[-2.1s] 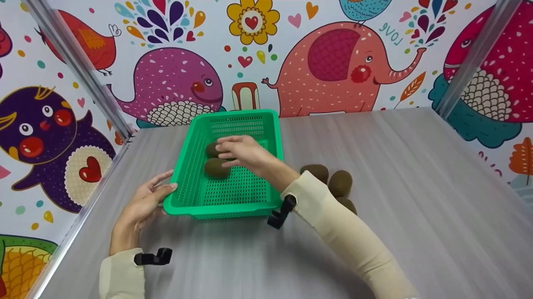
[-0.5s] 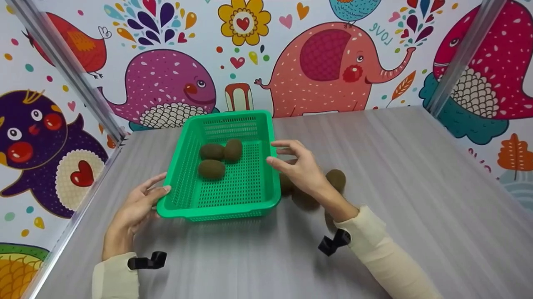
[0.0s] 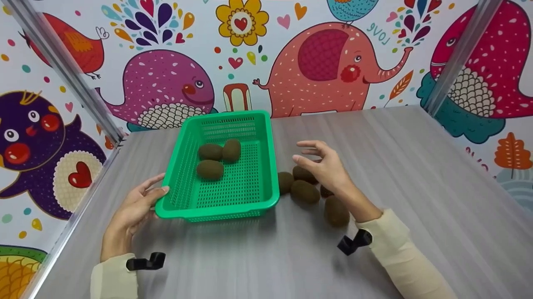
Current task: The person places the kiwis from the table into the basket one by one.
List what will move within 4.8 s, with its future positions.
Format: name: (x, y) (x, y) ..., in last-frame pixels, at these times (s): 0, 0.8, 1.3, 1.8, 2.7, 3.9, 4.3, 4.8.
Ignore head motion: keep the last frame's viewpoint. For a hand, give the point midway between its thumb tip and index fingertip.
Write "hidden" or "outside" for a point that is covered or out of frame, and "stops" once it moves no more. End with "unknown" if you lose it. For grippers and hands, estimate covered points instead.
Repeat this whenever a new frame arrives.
brown kiwi: (327, 189) (327, 189) (327, 189) (327, 189) (332, 183) (332, 172) (330, 166) (326, 162)
right hand: (295, 155) (326, 149) (336, 158) (340, 169) (333, 178) (330, 171) (329, 166) (327, 160)

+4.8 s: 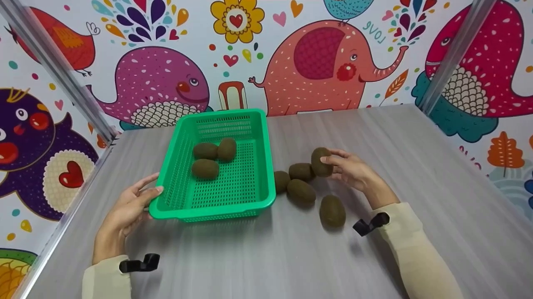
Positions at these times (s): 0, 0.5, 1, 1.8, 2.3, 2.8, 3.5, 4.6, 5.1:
brown kiwi: (322, 162) (315, 158) (310, 147) (287, 134) (267, 127) (253, 123) (243, 118) (239, 135) (236, 141)
right hand: (323, 159) (319, 155) (312, 146) (290, 129) (269, 123) (255, 121) (246, 118) (246, 133) (241, 138)

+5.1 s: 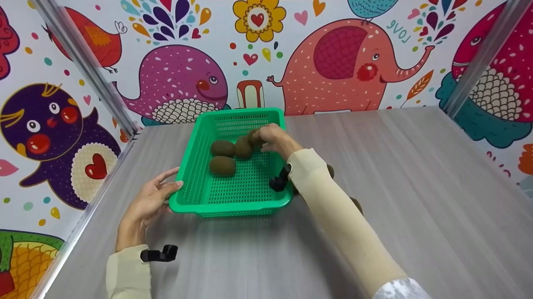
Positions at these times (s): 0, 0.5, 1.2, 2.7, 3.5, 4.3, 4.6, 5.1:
brown kiwi: (257, 139) (263, 144) (252, 183) stops
right hand: (258, 136) (257, 130) (277, 123) (329, 140) (330, 154) (320, 167) stops

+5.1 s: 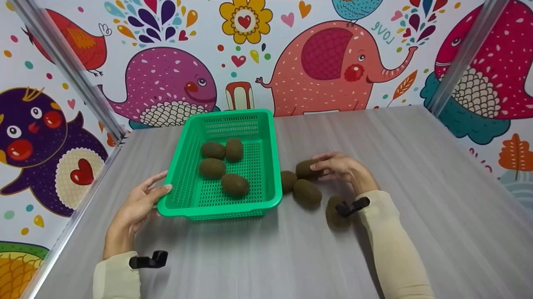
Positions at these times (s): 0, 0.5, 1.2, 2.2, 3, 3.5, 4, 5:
brown kiwi: (310, 169) (309, 158) (301, 151) (287, 148) (274, 143) (252, 135) (241, 130) (235, 138)
right hand: (311, 168) (310, 157) (304, 149) (290, 147) (276, 144) (256, 134) (243, 128) (237, 135)

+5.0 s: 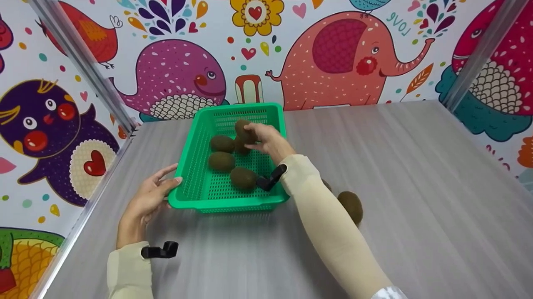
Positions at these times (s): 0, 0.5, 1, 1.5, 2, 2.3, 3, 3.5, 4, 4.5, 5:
brown kiwi: (246, 131) (252, 134) (259, 137) (264, 151) stops
right hand: (246, 129) (256, 133) (256, 137) (255, 124) (264, 124) (275, 129) (304, 148) (330, 159) (341, 175) (346, 192) (342, 198)

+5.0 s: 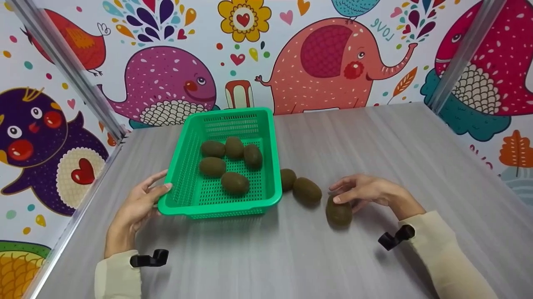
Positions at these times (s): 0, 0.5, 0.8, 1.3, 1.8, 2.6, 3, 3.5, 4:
brown kiwi: (339, 210) (338, 210) (337, 211) (340, 205) (339, 191) (318, 171) (308, 163) (293, 156) (271, 158)
right hand: (332, 200) (331, 205) (334, 208) (336, 204) (335, 190) (317, 171) (308, 161) (292, 152) (270, 157)

